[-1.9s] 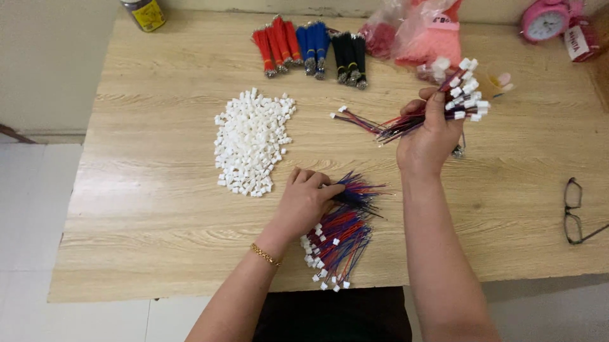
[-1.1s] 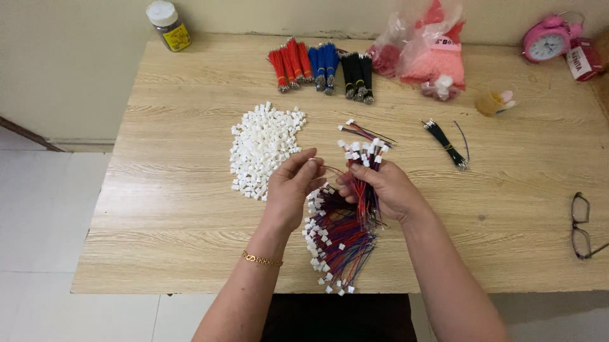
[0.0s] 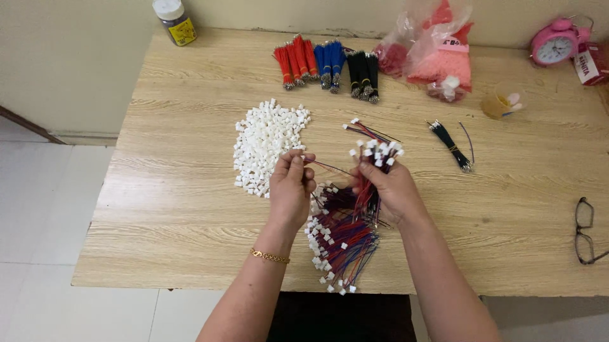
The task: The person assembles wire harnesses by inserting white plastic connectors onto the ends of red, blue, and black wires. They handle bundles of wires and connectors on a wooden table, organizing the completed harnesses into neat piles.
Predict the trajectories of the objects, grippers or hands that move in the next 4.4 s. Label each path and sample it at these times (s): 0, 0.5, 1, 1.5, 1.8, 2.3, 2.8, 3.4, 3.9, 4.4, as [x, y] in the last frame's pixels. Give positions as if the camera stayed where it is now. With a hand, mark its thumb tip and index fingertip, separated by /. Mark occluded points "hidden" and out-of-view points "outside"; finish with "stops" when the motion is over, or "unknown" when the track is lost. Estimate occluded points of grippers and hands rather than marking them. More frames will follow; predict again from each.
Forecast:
bundle of red and blue wire harnesses with white connectors: [372, 176] [370, 174] [361, 177] [380, 171] [364, 180] [363, 180] [373, 181] [366, 177] [350, 177] [352, 177]
small bunch of a few wire harnesses: [316, 171] [323, 191] [306, 188] [288, 185] [329, 182] [331, 175] [260, 200] [242, 214] [232, 211] [232, 211]
left hand: [296, 157]/[300, 153] [313, 159]/[324, 152] [337, 157]/[343, 158] [271, 144]/[283, 145] [347, 156]/[344, 154] [330, 156]/[336, 154] [237, 184]/[241, 177] [222, 191]/[215, 182] [335, 164]/[314, 156] [321, 166]/[324, 159]
right hand: [358, 162]/[360, 162] [354, 161]/[357, 160] [343, 167]/[343, 165] [367, 154]/[368, 155] [343, 175]/[346, 173] [346, 169]/[343, 169] [360, 168]/[357, 166] [355, 166]/[351, 164] [347, 162]/[338, 165] [348, 162]/[340, 166]

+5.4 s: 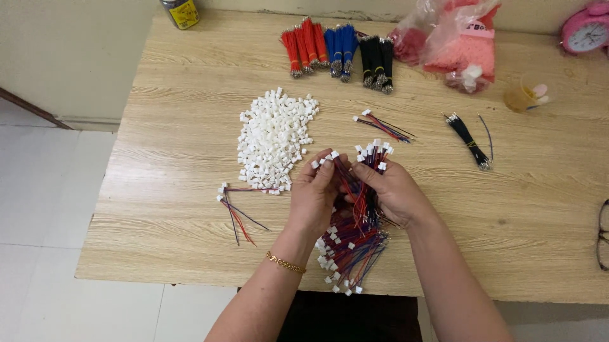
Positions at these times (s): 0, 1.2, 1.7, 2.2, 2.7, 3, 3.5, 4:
bundle of red and blue wire harnesses with white connectors: [364, 181] [354, 185] [356, 181] [352, 183] stops
left hand: [331, 162]/[331, 150] [353, 175]/[333, 152] [339, 167]/[335, 157] [352, 169]/[338, 156] [328, 160]/[327, 150] [324, 160]/[325, 149] [346, 162]/[338, 154] [336, 160]/[332, 155]
right hand: [351, 162]/[346, 166] [348, 165]/[340, 168] [357, 162]/[350, 166] [349, 170]/[342, 167] [361, 154]/[348, 154] [365, 155]/[352, 149] [353, 163]/[349, 150] [355, 160]/[347, 155]

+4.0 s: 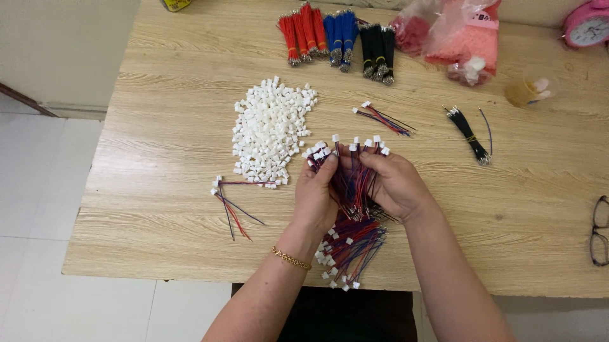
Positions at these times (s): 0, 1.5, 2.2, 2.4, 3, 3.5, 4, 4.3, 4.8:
bundle of red and blue wire harnesses with white connectors: [349, 174] [352, 144] [375, 111] [372, 119] stops
bundle of red and blue wire harnesses with white connectors: [358, 191] [358, 191] [358, 191] [358, 191] [358, 191] [349, 190] [363, 172] [356, 178] [433, 149]
left hand: [335, 154]/[331, 148] [332, 141]/[336, 135] [323, 172]/[323, 157] [319, 181]/[315, 161] [307, 209]/[306, 184] [332, 205]/[321, 167] [334, 200]/[330, 172] [345, 196]/[337, 185] [338, 193]/[342, 188]
right hand: [355, 154]/[347, 148] [348, 153]/[347, 142] [363, 126]/[358, 91] [359, 139]/[361, 95] [372, 200]/[374, 181] [342, 196]/[346, 180] [358, 179]/[362, 166] [349, 185]/[353, 171] [434, 138]/[435, 134]

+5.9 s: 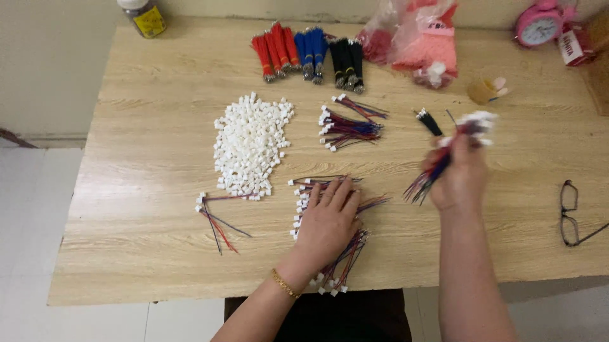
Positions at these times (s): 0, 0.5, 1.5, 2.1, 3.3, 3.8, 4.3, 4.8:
bundle of red and blue wire harnesses with white connectors: [449, 155] [331, 168] [321, 180] [317, 181] [304, 191] [334, 201] [318, 183] [325, 186]
left hand: [355, 218]/[357, 190] [325, 162]/[322, 151] [330, 168]/[325, 167] [328, 166]/[320, 165] [312, 171]/[308, 166] [342, 178]/[344, 184] [332, 167]/[329, 168] [325, 169]/[336, 165]
right hand: [459, 130]/[455, 135] [328, 159]/[321, 153] [338, 143]/[333, 148] [323, 165]/[326, 167] [380, 111]/[370, 118] [389, 114]/[377, 119] [398, 135]/[389, 143] [383, 132]/[370, 139]

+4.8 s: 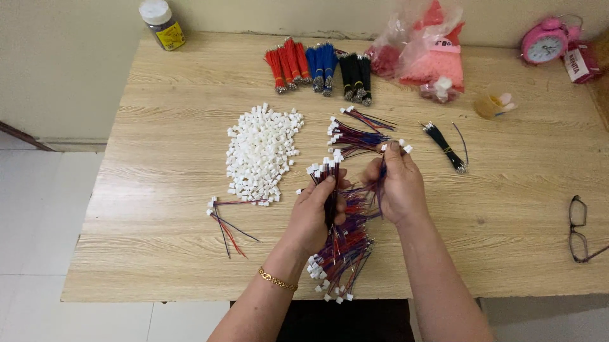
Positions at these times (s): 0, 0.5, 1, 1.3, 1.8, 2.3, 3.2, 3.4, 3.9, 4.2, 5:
bundle of red and blue wire harnesses with white connectors: [333, 193] [339, 190] [341, 191] [342, 195] [338, 193] [326, 196] [345, 187] [357, 185] [341, 190] [389, 166] [381, 164]
left hand: [334, 176]/[344, 173] [331, 177]/[340, 177] [344, 184]/[343, 180] [332, 186]/[337, 171] [331, 181]/[336, 167] [327, 182]/[331, 174] [333, 178]/[335, 179] [332, 179]/[336, 178] [334, 183]/[342, 189] [328, 181]/[340, 186] [333, 185]/[343, 188]
right hand: [391, 142]/[378, 149] [344, 159]/[350, 171] [354, 160]/[342, 163] [377, 151]/[368, 153] [332, 177]/[337, 181] [391, 142]/[389, 151] [360, 154]/[356, 164] [373, 149]/[368, 161] [323, 171]/[334, 195] [380, 139]/[375, 152] [372, 142]/[366, 147]

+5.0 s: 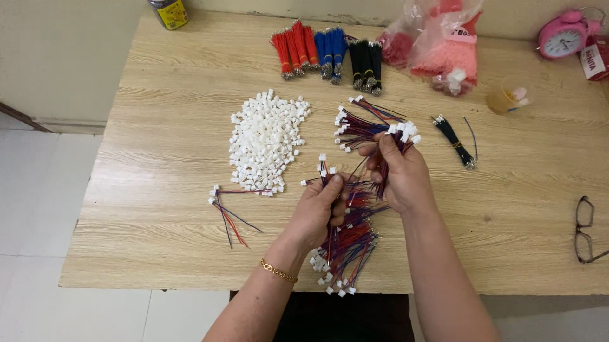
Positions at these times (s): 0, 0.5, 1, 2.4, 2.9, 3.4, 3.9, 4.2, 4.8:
bundle of red and blue wire harnesses with white connectors: [392, 157] [360, 179] [400, 156] [425, 148] [337, 191] [351, 180] [360, 177] [357, 175] [358, 123]
left hand: [341, 177]/[351, 180] [345, 186]/[350, 182] [343, 184]/[354, 190] [315, 172]/[343, 176] [291, 164]/[319, 161] [329, 179]/[328, 159] [331, 178]/[328, 161] [327, 174]/[323, 158] [313, 173]/[311, 155]
right hand: [385, 133]/[377, 139] [331, 172]/[340, 183] [384, 129]/[382, 151] [435, 119]/[414, 129] [314, 201]/[321, 194] [327, 169]/[339, 187] [335, 158]/[343, 177] [339, 158]/[337, 172] [354, 137]/[358, 133]

